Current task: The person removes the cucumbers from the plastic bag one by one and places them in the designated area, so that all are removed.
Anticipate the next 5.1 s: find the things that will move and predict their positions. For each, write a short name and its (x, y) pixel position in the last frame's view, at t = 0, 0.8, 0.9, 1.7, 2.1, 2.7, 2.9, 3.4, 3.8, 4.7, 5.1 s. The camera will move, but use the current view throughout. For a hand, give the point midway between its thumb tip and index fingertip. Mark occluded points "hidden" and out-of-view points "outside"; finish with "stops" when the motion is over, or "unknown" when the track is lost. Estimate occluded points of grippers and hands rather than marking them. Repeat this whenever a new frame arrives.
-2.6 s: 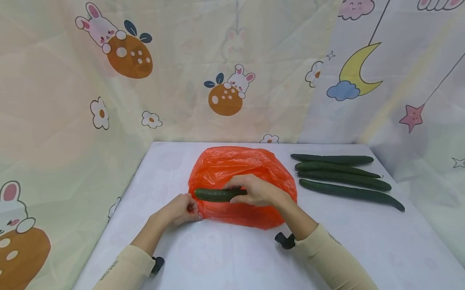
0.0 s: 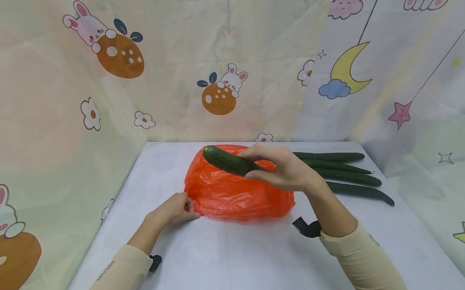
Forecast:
dark green cucumber: (241, 166) (256, 155) (263, 155) (290, 166) (295, 172) (307, 180) (313, 182) (324, 188) (330, 191) (333, 193) (330, 197)
right hand: (245, 172) (261, 159) (266, 160) (293, 172) (299, 177) (310, 182) (316, 184) (328, 190) (337, 195) (337, 196) (335, 199)

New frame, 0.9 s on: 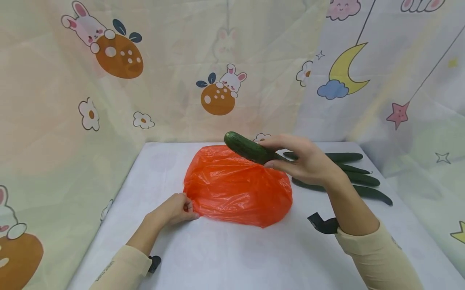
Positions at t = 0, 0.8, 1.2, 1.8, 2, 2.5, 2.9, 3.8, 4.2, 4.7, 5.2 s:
dark green cucumber: (262, 155) (289, 166) (294, 172) (306, 180) (311, 182) (322, 188) (329, 191) (331, 193) (329, 197) stops
right hand: (265, 160) (292, 172) (298, 177) (309, 182) (314, 184) (326, 190) (336, 195) (336, 196) (334, 199) (333, 197) (328, 193)

